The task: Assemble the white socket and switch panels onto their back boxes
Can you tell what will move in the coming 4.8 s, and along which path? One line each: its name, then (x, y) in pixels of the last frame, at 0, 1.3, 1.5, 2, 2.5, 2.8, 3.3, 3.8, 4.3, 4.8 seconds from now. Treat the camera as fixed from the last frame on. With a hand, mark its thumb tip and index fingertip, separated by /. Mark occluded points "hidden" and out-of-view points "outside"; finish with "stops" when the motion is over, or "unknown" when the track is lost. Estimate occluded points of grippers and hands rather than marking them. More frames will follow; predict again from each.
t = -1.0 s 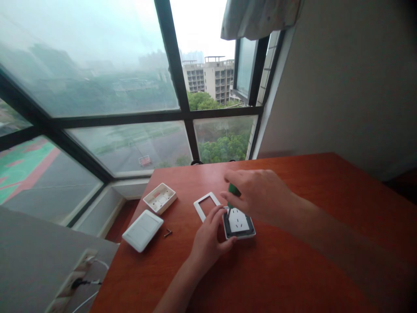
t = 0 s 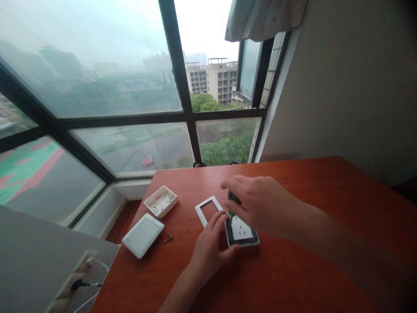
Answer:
green-handled screwdriver: (233, 200) (233, 199) (233, 198) (233, 203) (232, 206) (231, 199) (232, 200) (234, 201) (258, 194) (259, 207)
left hand: (234, 248)/(231, 217) (234, 248)/(231, 216) (234, 249)/(231, 217) (234, 249)/(231, 216) (234, 248)/(231, 216) (234, 248)/(231, 217) (233, 248)/(230, 216) (234, 248)/(231, 215) (234, 249)/(230, 218) (211, 221)/(208, 201)
right hand: (229, 200)/(229, 195) (226, 200)/(231, 193) (230, 201)/(228, 192) (234, 204)/(223, 189) (236, 209)/(219, 192) (226, 204)/(228, 194) (230, 203)/(229, 194) (224, 205)/(237, 197) (267, 188)/(273, 194) (262, 207)/(258, 213)

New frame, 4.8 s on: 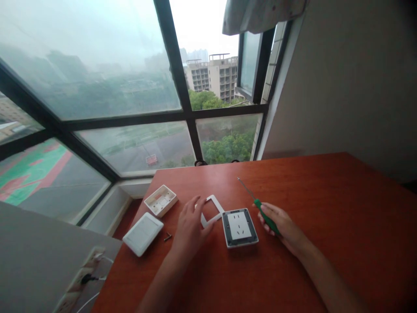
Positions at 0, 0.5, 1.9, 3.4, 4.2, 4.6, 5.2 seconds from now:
green-handled screwdriver: (259, 206) (260, 207) (250, 211) (250, 210) (255, 209) (301, 196) (324, 189)
socket panel with back box: (239, 227) (239, 227) (239, 227) (241, 225) (245, 224) (291, 209) (308, 200)
white socket cover frame: (210, 210) (209, 207) (244, 225) (241, 224) (245, 223) (291, 208) (309, 199)
left hand: (211, 220)/(207, 200) (211, 214)/(208, 197) (241, 247)/(244, 215) (230, 222)/(228, 210) (234, 222)/(232, 209) (279, 206)/(276, 195) (302, 198)/(293, 188)
right hand: (261, 206)/(258, 212) (261, 206)/(256, 211) (250, 220)/(246, 210) (248, 217)/(246, 219) (252, 216)/(250, 218) (298, 203)/(292, 204) (319, 192)/(321, 198)

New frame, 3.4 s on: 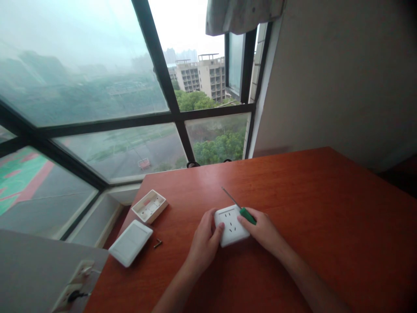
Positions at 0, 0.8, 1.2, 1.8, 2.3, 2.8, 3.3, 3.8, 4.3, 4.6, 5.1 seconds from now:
green-handled screwdriver: (241, 210) (246, 208) (288, 192) (309, 184) (242, 205) (238, 209) (243, 208) (240, 212) (241, 214) (242, 213) (244, 210)
socket panel with back box: (231, 225) (235, 224) (278, 205) (294, 195) stops
white socket cover frame: (231, 224) (235, 223) (278, 204) (295, 194) stops
white switch back box: (149, 207) (149, 207) (149, 207) (149, 207) (149, 207) (155, 203) (212, 216) (230, 227) stops
left hand: (222, 223)/(219, 211) (225, 222)/(223, 209) (268, 203)/(265, 193) (289, 194)/(281, 184) (209, 206)/(210, 191) (163, 207)/(150, 194) (216, 229)/(211, 199) (235, 250)/(228, 209) (228, 252)/(224, 211) (229, 252)/(224, 211) (155, 235)/(141, 216)
right hand: (239, 217)/(238, 218) (242, 215)/(241, 217) (285, 199)/(281, 199) (304, 187)/(306, 192) (240, 212)/(240, 215) (237, 216)/(236, 219) (239, 215)/(243, 220) (239, 221)/(235, 207) (241, 223)/(236, 207) (241, 221)/(236, 207) (241, 217)/(239, 206)

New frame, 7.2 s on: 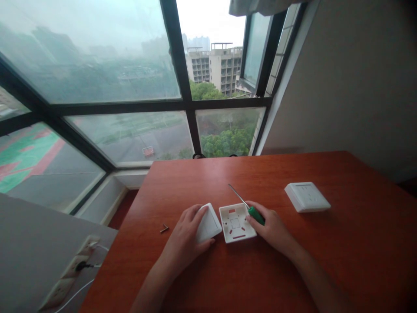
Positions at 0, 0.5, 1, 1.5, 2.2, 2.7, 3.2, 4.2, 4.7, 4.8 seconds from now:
green-handled screwdriver: (250, 209) (251, 208) (258, 252) (253, 277) (250, 275) hidden hidden (253, 248) (249, 228) (253, 228)
switch panel body: (205, 225) (207, 227) (208, 229) (208, 229) (211, 230) (212, 237) (212, 237) (216, 244) stops
white switch cover frame: (205, 224) (207, 226) (207, 228) (208, 228) (210, 228) (197, 212) (199, 203) stops
white switch rocker: hidden hidden hidden hidden hidden (216, 233) (216, 233) (219, 243) stops
white switch rocker: hidden hidden hidden hidden hidden (205, 238) (205, 238) (211, 247) stops
left hand: (207, 239)/(209, 208) (209, 241)/(211, 209) (212, 247)/(210, 211) (213, 243)/(211, 211) (215, 245)/(214, 212) (203, 222)/(201, 196) (206, 212)/(203, 193) (220, 268)/(221, 227) (224, 266)/(221, 226) (224, 267)/(221, 227)
right hand: (248, 217)/(244, 204) (248, 215)/(245, 202) (264, 267)/(256, 249) (261, 291)/(251, 268) (256, 283)/(246, 271) unknown

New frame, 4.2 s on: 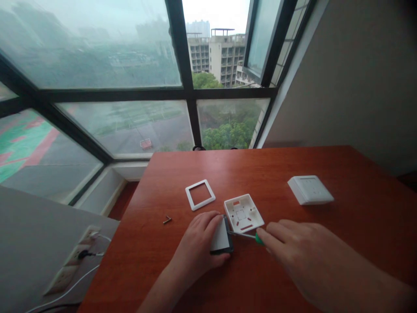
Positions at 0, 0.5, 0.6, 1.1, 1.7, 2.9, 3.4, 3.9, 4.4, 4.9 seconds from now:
green-handled screwdriver: (258, 238) (254, 220) (258, 219) (261, 227) (291, 234) (262, 231) (249, 231) (254, 218) (258, 227) (261, 231)
switch panel body: (219, 235) (219, 235) (220, 235) (218, 234) (214, 231) (214, 231) (218, 231) (224, 226) stops
white switch rocker: (222, 234) (221, 234) (223, 235) (251, 249) (256, 249) (204, 196) stops
white switch rocker: (214, 237) (213, 237) (213, 238) (212, 241) (207, 231) (207, 231) (210, 233) (216, 227) (212, 223) (214, 191)
left hand: (222, 257)/(224, 218) (226, 255)/(224, 217) (227, 256)/(224, 218) (225, 252)/(225, 219) (242, 257)/(246, 252) (197, 204)/(202, 202) (214, 244)/(217, 215) (225, 240)/(223, 210) (220, 228)/(216, 206) (210, 194)/(216, 189)
right hand: (287, 254)/(262, 247) (261, 218)/(266, 228) (263, 218)/(266, 229) (266, 226)/(258, 228) (297, 237)/(285, 231) (270, 234)/(259, 229) (260, 236)/(251, 235) (259, 217)/(255, 224) (264, 227)/(256, 228) (269, 234)/(258, 230)

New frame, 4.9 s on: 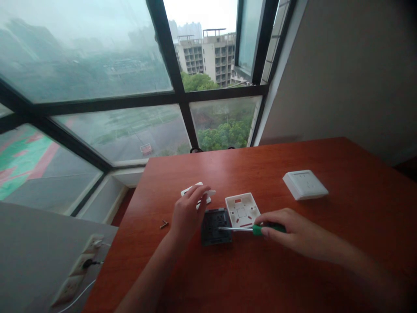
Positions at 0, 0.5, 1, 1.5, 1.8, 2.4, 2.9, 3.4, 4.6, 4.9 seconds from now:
green-handled screwdriver: (255, 230) (263, 221) (256, 199) (248, 202) (251, 201) stops
white switch back box: (243, 210) (243, 210) (243, 210) (246, 214) (243, 218) (239, 218) stops
switch panel body: (216, 226) (216, 226) (214, 227) (232, 217) (238, 215) stops
left hand: (205, 196)/(210, 190) (201, 212)/(212, 201) (212, 243)/(219, 213) (236, 237)/(237, 201) (245, 236)/(244, 201) (231, 238)/(225, 202) (234, 239)/(224, 203) (235, 241)/(224, 205) (233, 239)/(225, 205) (229, 237)/(220, 202)
right hand: (263, 232)/(253, 228) (272, 224)/(260, 213) (256, 206)/(252, 197) (248, 211)/(243, 201) (248, 207)/(243, 206) (248, 212)/(244, 208) (248, 211)/(245, 207) (248, 210)/(245, 207) (246, 212)/(244, 204) (250, 208)/(246, 203)

